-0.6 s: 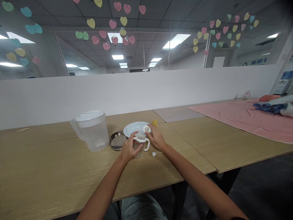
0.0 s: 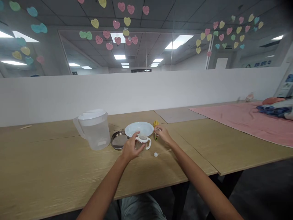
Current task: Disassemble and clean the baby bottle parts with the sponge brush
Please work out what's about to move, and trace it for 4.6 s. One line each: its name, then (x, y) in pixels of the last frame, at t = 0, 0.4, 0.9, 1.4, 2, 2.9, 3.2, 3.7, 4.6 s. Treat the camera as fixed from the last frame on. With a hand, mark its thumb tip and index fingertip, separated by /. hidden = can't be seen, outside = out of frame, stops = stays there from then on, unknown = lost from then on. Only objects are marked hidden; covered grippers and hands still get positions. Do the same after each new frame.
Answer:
white bottle collar ring: (158, 130) (167, 147) (165, 140) (158, 131) (153, 131) (154, 130) (152, 130) (153, 130) (150, 131)
thin straw with white weight ball: (158, 154) (157, 152) (156, 139) (158, 124) hidden hidden hidden hidden hidden
right hand: (156, 132)/(155, 132) (161, 153)/(159, 151) (158, 139)/(157, 139) (155, 125)/(155, 126) (149, 132)/(149, 132) (151, 130)/(151, 126) (149, 130)/(151, 127) (151, 131)/(150, 127) (147, 132)/(149, 130)

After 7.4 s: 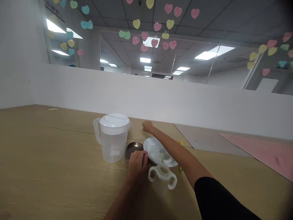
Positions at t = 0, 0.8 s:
left hand: (146, 155)/(148, 155) (152, 160)/(152, 158)
right hand: (147, 128)/(146, 127) (181, 154)/(180, 154)

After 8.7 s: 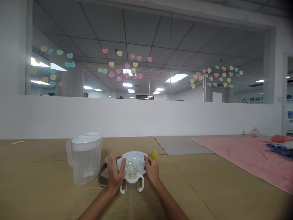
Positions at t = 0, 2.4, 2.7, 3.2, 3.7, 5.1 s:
left hand: (120, 161)/(120, 160) (124, 169)/(124, 169) (130, 157)/(131, 158) (127, 164)/(127, 168) (129, 165)/(130, 171) unknown
right hand: (145, 156)/(145, 167) (153, 154)/(153, 161) (153, 154)/(153, 162) (152, 152)/(147, 157) (149, 171)/(150, 166) (155, 165)/(155, 161)

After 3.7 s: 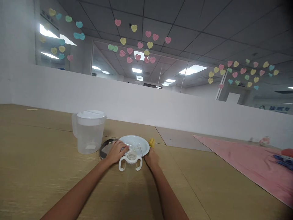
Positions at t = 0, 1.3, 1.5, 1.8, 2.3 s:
translucent lidded pitcher: (91, 131) hidden hidden (110, 129) (110, 129)
right hand: (147, 155)/(148, 151) (153, 151)/(153, 147) stops

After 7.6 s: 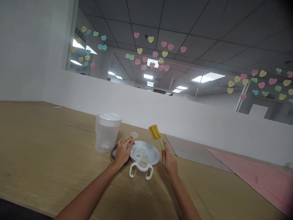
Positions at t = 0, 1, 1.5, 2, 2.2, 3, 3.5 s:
clear silicone bottle nipple: (134, 136) (132, 135) (136, 139) (133, 139) (138, 140) (128, 136) (127, 137)
yellow sponge brush with green handle: (158, 139) (146, 147) (145, 149) (144, 149) (144, 149) (142, 153) (143, 150)
left hand: (133, 142)/(135, 139) (131, 141)/(131, 140) (132, 142)/(133, 138) (130, 141)/(132, 140) (133, 142)/(135, 141) (129, 140)/(129, 140) (128, 139)/(127, 140)
right hand: (162, 152)/(161, 143) (154, 156)/(153, 153) (153, 157)/(151, 154) (153, 157)/(151, 154) (153, 157)/(150, 153) (151, 159)/(150, 158) (152, 158)/(151, 155)

